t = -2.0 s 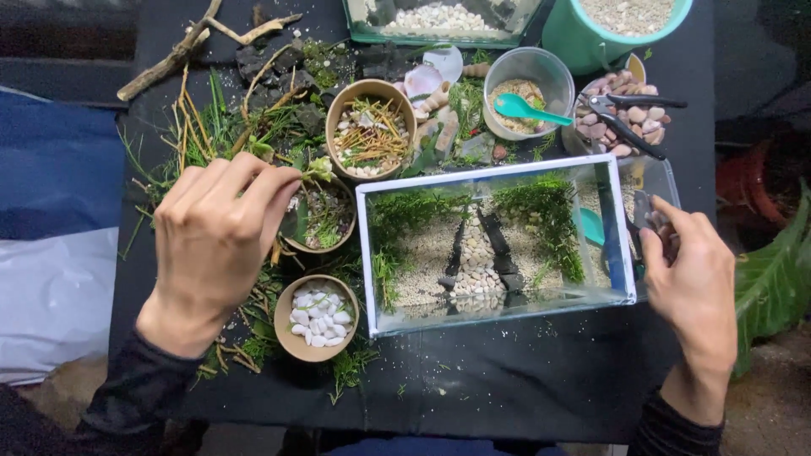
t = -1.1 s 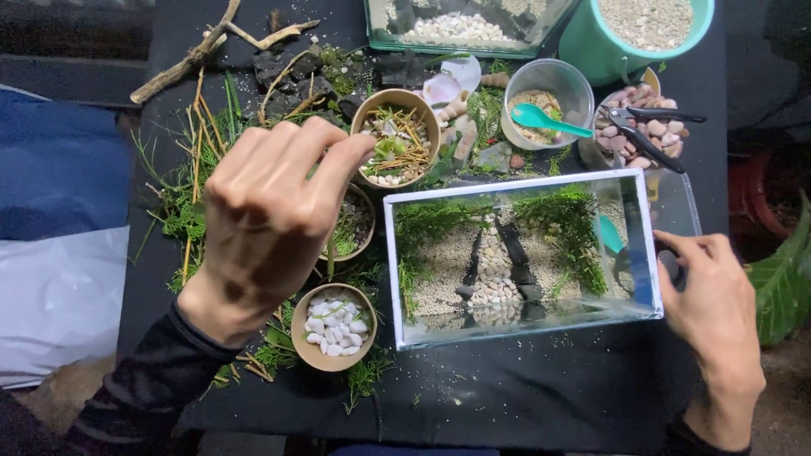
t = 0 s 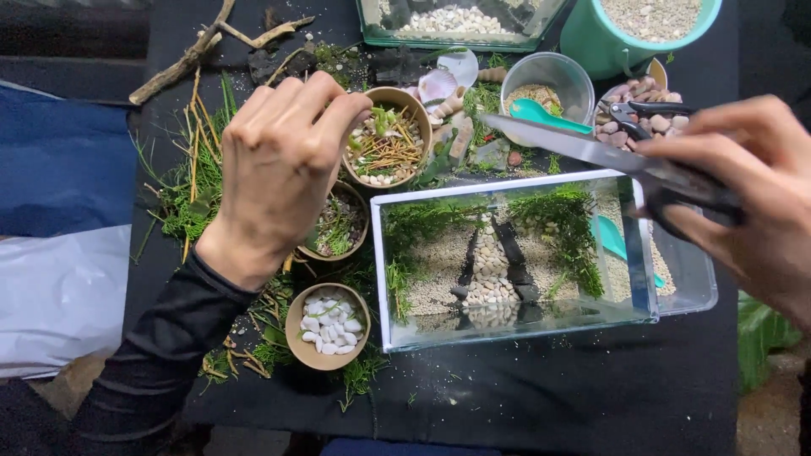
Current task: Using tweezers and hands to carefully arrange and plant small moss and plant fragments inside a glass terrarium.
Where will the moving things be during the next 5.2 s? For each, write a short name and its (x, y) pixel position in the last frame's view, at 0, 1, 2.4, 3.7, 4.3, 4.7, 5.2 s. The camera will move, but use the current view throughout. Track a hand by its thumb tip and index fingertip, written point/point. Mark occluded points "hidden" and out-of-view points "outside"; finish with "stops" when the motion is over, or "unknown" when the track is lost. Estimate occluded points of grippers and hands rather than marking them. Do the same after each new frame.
black-handled scissors: (640, 167) (491, 130) (472, 124) (678, 242) (665, 222) stops
leafy succulent stem: (367, 120) (364, 119) (377, 103) (308, 185) hidden hidden hidden
pale green succulent rosette: (384, 120) (370, 155) (370, 155) (370, 155) (370, 155) (377, 151) (385, 146)
left hand: (355, 101)/(354, 102) (353, 122)/(344, 119) (376, 81)/(369, 83) (303, 186)/(298, 162) (355, 153)/(341, 144) (361, 157)/(355, 162) (353, 161)/(345, 171)
right hand: (655, 204)/(651, 140) (535, 164)/(500, 123) (513, 155)/(467, 107) (671, 276)/(690, 238) (675, 253)/(675, 210) (692, 251)/(697, 201) (670, 244)/(673, 206)

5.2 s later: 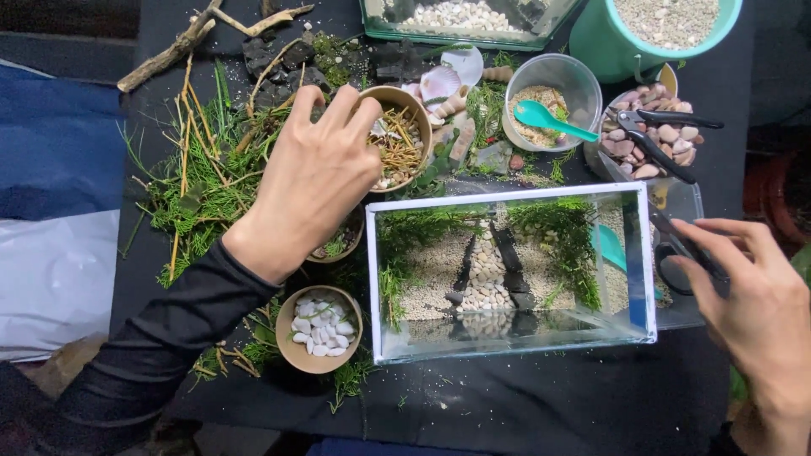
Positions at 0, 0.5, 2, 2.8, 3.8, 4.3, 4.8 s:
curved metal tweezers: hidden hidden hidden hidden (704, 241) (585, 253) (535, 239)
pale green succulent rosette: (382, 154) (389, 145) (481, 220) (478, 216) (478, 215) (479, 214) (483, 204)
left hand: (350, 161)/(342, 172) (361, 135)/(356, 135) (466, 215)/(461, 208) (467, 216)/(461, 208) (465, 213)/(460, 208) (467, 214)/(459, 204) (475, 216)/(459, 206)
right hand: (673, 258)/(680, 219) (691, 244)/(696, 215) (680, 200)/(684, 186) (641, 250)/(646, 258) (662, 232)/(692, 202) (582, 276)/(572, 228) (510, 249)/(501, 215)

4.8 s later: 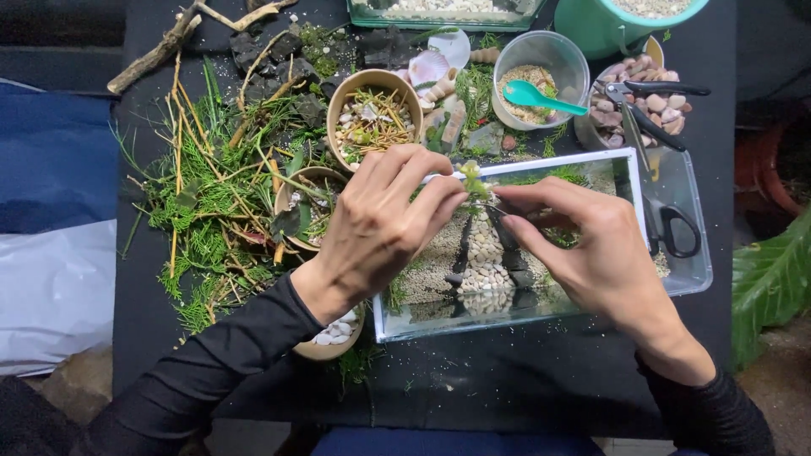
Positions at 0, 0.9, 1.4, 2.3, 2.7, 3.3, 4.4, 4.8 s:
curved metal tweezers: (526, 213) (523, 206) (535, 194) (525, 198) (525, 199) (515, 230) hidden hidden
pale green succulent rosette: (473, 181) (470, 183) (480, 185) (481, 188) (480, 192) (468, 214) (463, 203) (463, 202)
left hand: (465, 192)/(449, 184) (465, 193)/(451, 185) (463, 197)/(457, 183) (456, 190)/(461, 181) (461, 194)/(462, 181) (464, 192)/(454, 173) (453, 182)/(446, 170) (455, 183)/(449, 170)
right hand: (503, 225)/(492, 191) (503, 221)/(499, 185) (538, 209)/(520, 186) (520, 209)/(507, 186) (524, 208)/(508, 187) (521, 237)/(500, 219) (504, 223)/(500, 233) (496, 219)/(496, 229)

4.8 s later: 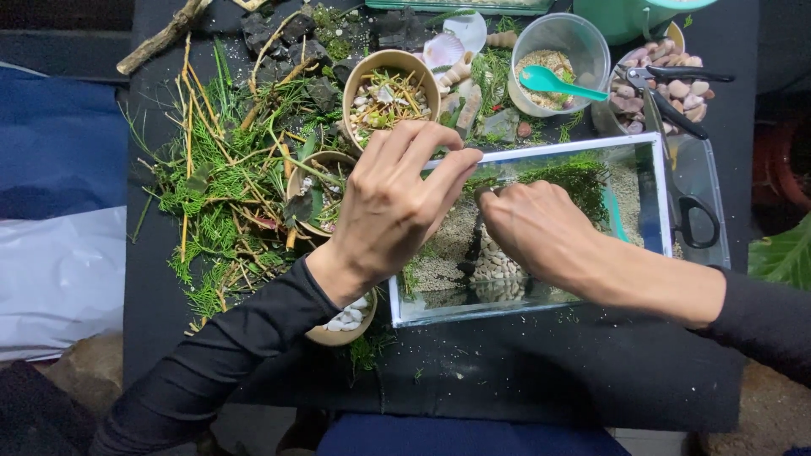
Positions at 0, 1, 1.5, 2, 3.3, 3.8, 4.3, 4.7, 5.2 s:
curved metal tweezers: hidden hidden hidden hidden hidden (514, 210) (588, 211) (564, 214) (553, 216)
left hand: (475, 165)/(469, 151) (473, 169)/(469, 154) (473, 169)/(469, 154) (471, 169)/(468, 154) (472, 169)/(469, 152) (473, 165)/(469, 147) (398, 115)/(369, 93) (261, 185)/(248, 170) (325, 138)/(313, 118)
right hand: (510, 206)/(510, 216) (512, 214)/(515, 225) (500, 211)/(517, 225) (506, 219)/(517, 222) (528, 216)/(527, 218) (525, 226)/(541, 217) (586, 226)/(586, 204) (562, 227)/(560, 205) (551, 228)/(550, 210)

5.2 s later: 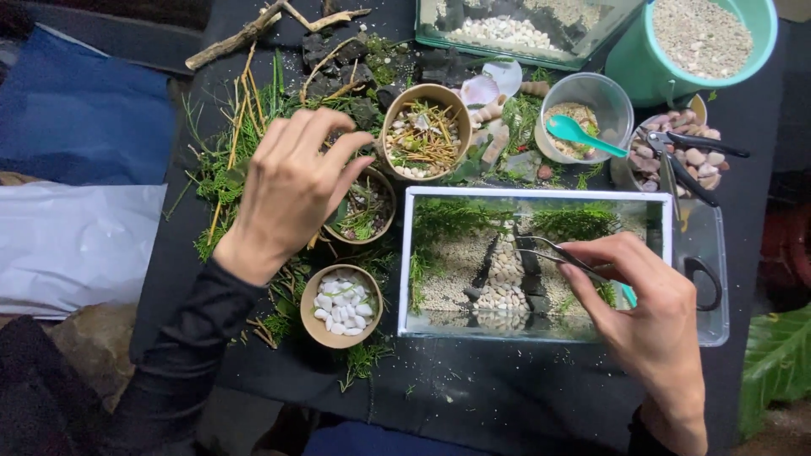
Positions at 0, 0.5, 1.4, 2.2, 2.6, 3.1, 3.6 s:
curved metal tweezers: (565, 257) (573, 260) (569, 159) (584, 163) (552, 181) (548, 197) (539, 253)
small yellow-green succulent cutting: (419, 122) (419, 122) hidden hidden (494, 180) (505, 183) (504, 210)
left hand: (366, 154)/(359, 136) (393, 137)/(384, 140) (479, 153)/(469, 159) (513, 209)/(472, 196) (512, 208)/(480, 192) (492, 189)/(489, 187) (493, 199)/(490, 191)
right hand: (562, 269)/(563, 252) (562, 270)/(564, 250) (529, 194)/(539, 148) (536, 183)/(554, 158) (510, 207)/(523, 191) (513, 229)/(522, 201) (525, 273)/(531, 251)

